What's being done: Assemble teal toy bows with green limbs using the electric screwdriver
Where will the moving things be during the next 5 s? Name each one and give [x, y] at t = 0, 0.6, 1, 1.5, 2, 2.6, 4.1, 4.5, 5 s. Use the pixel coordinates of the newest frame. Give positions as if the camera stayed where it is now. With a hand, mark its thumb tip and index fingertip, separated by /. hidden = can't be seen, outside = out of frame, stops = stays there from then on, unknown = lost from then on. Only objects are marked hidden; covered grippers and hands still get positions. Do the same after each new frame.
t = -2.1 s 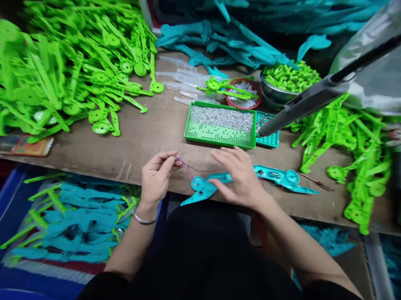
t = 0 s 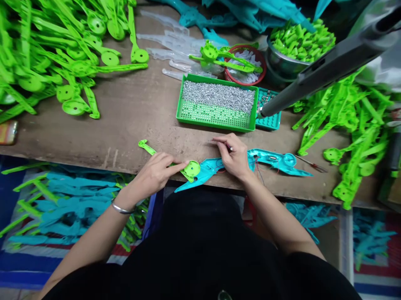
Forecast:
green bow limb half: [169, 162] [171, 160] [171, 162] [173, 151] stops
thin red and blue wire: [214, 142] [215, 143] [213, 143] [206, 148] [180, 148] [179, 147] [179, 148] [175, 153] [177, 155]
left hand: [172, 169]/[192, 162] [171, 166]/[191, 163] [187, 188]/[196, 164] [196, 177]/[193, 139] [176, 153]/[176, 154] [170, 154]/[168, 157] [174, 157]/[174, 156] [167, 158]/[163, 148] [169, 155]/[160, 146]
right hand: [220, 142]/[212, 141] [219, 142]/[212, 141] [218, 142]/[211, 141] [210, 147]/[200, 147] [185, 150]/[181, 147] [191, 145]/[193, 146] [173, 149]/[178, 153] [179, 152]/[182, 155] [179, 154]/[181, 157]

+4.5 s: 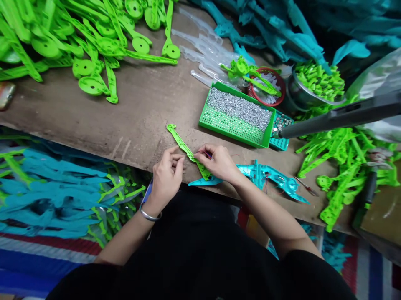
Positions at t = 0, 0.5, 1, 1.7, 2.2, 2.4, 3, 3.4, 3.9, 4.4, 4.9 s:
thin red and blue wire: [191, 156] [193, 158] [200, 156] [198, 157] [195, 165] [194, 159] [198, 159] [198, 158] [198, 158] [202, 161] [196, 165]
left hand: [183, 159]/[180, 148] [187, 156]/[176, 145] [201, 158]/[189, 150] [199, 155]/[190, 149] [199, 155]/[189, 149] [197, 156]/[189, 148] [197, 155]/[191, 147] [197, 155]/[191, 147] [201, 158]/[191, 147] stops
right hand: [196, 155]/[197, 159] [195, 157]/[196, 160] [200, 157]/[199, 158] [197, 155]/[198, 157] [199, 164]/[194, 154] [197, 159]/[193, 156] [201, 156]/[197, 157] [203, 157]/[200, 155] [203, 157]/[201, 155] [204, 167]/[199, 156] [201, 164]/[194, 156]

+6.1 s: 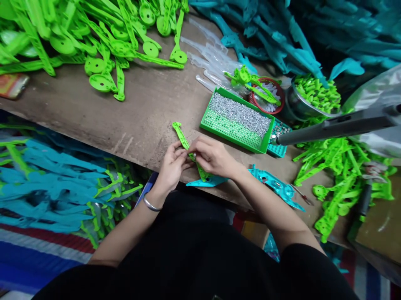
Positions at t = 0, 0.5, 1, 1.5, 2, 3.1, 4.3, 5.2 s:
thin red and blue wire: [190, 153] [190, 150] [183, 144] [183, 143] [182, 141] [183, 140] [194, 154] [196, 160]
left hand: [190, 153]/[184, 143] [192, 150]/[184, 141] [192, 149]/[181, 143] [191, 148]/[182, 143] [191, 150]/[182, 138] [190, 151]/[183, 138] [192, 149]/[181, 141] [199, 157]/[184, 140]
right hand: [196, 155]/[187, 156] [193, 146]/[188, 149] [186, 140]/[177, 142] [186, 140]/[179, 139] [187, 140]/[176, 132] [186, 138]/[180, 131] [200, 155]/[197, 150] [200, 169]/[195, 167]

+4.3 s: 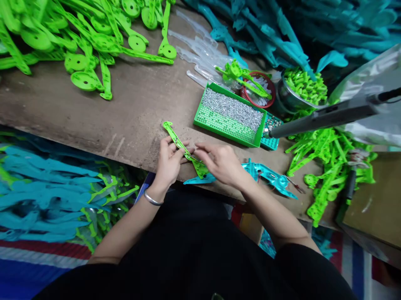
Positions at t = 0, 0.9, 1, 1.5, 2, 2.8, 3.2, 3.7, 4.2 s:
thin red and blue wire: [189, 152] [190, 157] [191, 157] [193, 159] [193, 160] [203, 163] [212, 165] [213, 165] [216, 165]
left hand: [187, 147]/[175, 139] [194, 155]/[178, 138] [196, 156]/[178, 139] [196, 158]/[174, 135] [197, 158]/[166, 130] [208, 180]/[212, 157] [211, 180]/[214, 163] [213, 181]/[216, 168] [213, 180]/[221, 166]
right hand: [195, 152]/[192, 148] [196, 166]/[191, 164] [197, 167]/[191, 163] [204, 164]/[200, 166] [204, 165]/[203, 168] [210, 172]/[204, 173] [221, 167]/[214, 170] [223, 169]/[216, 169] [229, 169]/[224, 168]

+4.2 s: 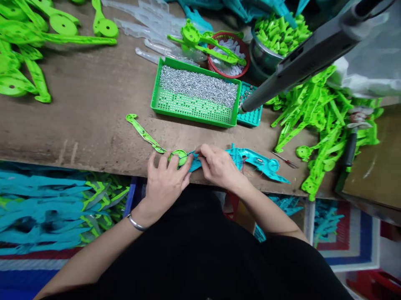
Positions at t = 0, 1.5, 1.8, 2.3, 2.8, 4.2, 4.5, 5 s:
translucent plastic blade: [147, 55] [147, 55] [147, 55] [147, 54] [102, 45] [147, 142] stops
thin red and blue wire: [190, 154] [197, 154] [203, 153] [200, 154] [167, 148] stops
left hand: [186, 172]/[193, 155] [186, 172]/[196, 155] [186, 169]/[196, 154] [137, 60]/[151, 51] [82, 28]/[70, 14] [158, 150]/[137, 128] [161, 151]/[133, 126] [164, 153]/[130, 124]
right hand: [201, 157]/[196, 157] [219, 155]/[212, 156] [220, 153]/[213, 159] [221, 153]/[213, 155] [230, 137]/[226, 121] [176, 149]/[171, 145] [175, 150]/[169, 147] [174, 154]/[167, 148]

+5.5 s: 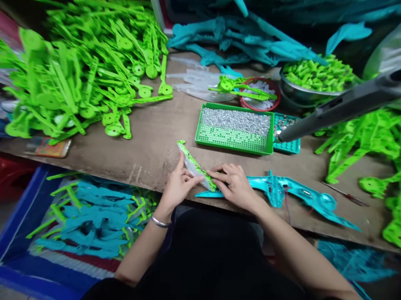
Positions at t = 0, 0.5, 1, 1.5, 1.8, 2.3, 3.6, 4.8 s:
green bow limb half: [198, 167] [198, 167] [199, 168] [192, 168] [192, 168] [192, 168] [187, 161] [200, 172]
green bow limb cover: [150, 100] [150, 100] [148, 100] [171, 146] [211, 150] [192, 163] [191, 159] [200, 168]
translucent plastic blade: [193, 169] [193, 169] [192, 170] [192, 170] [192, 170] [192, 170] [186, 161] [190, 168]
left hand: [204, 177]/[181, 152] [205, 178]/[184, 150] [147, 105]/[146, 91] [186, 153]/[189, 147] [167, 145]/[163, 133] [177, 140]/[174, 133] [182, 139]/[180, 142] [207, 173]/[201, 170]
right hand: [214, 179]/[205, 172] [214, 179]/[205, 171] [213, 181]/[205, 173] [195, 178]/[187, 162] [218, 170]/[215, 159] [199, 173]/[197, 168] [188, 170]/[188, 149] [182, 156]/[183, 155]

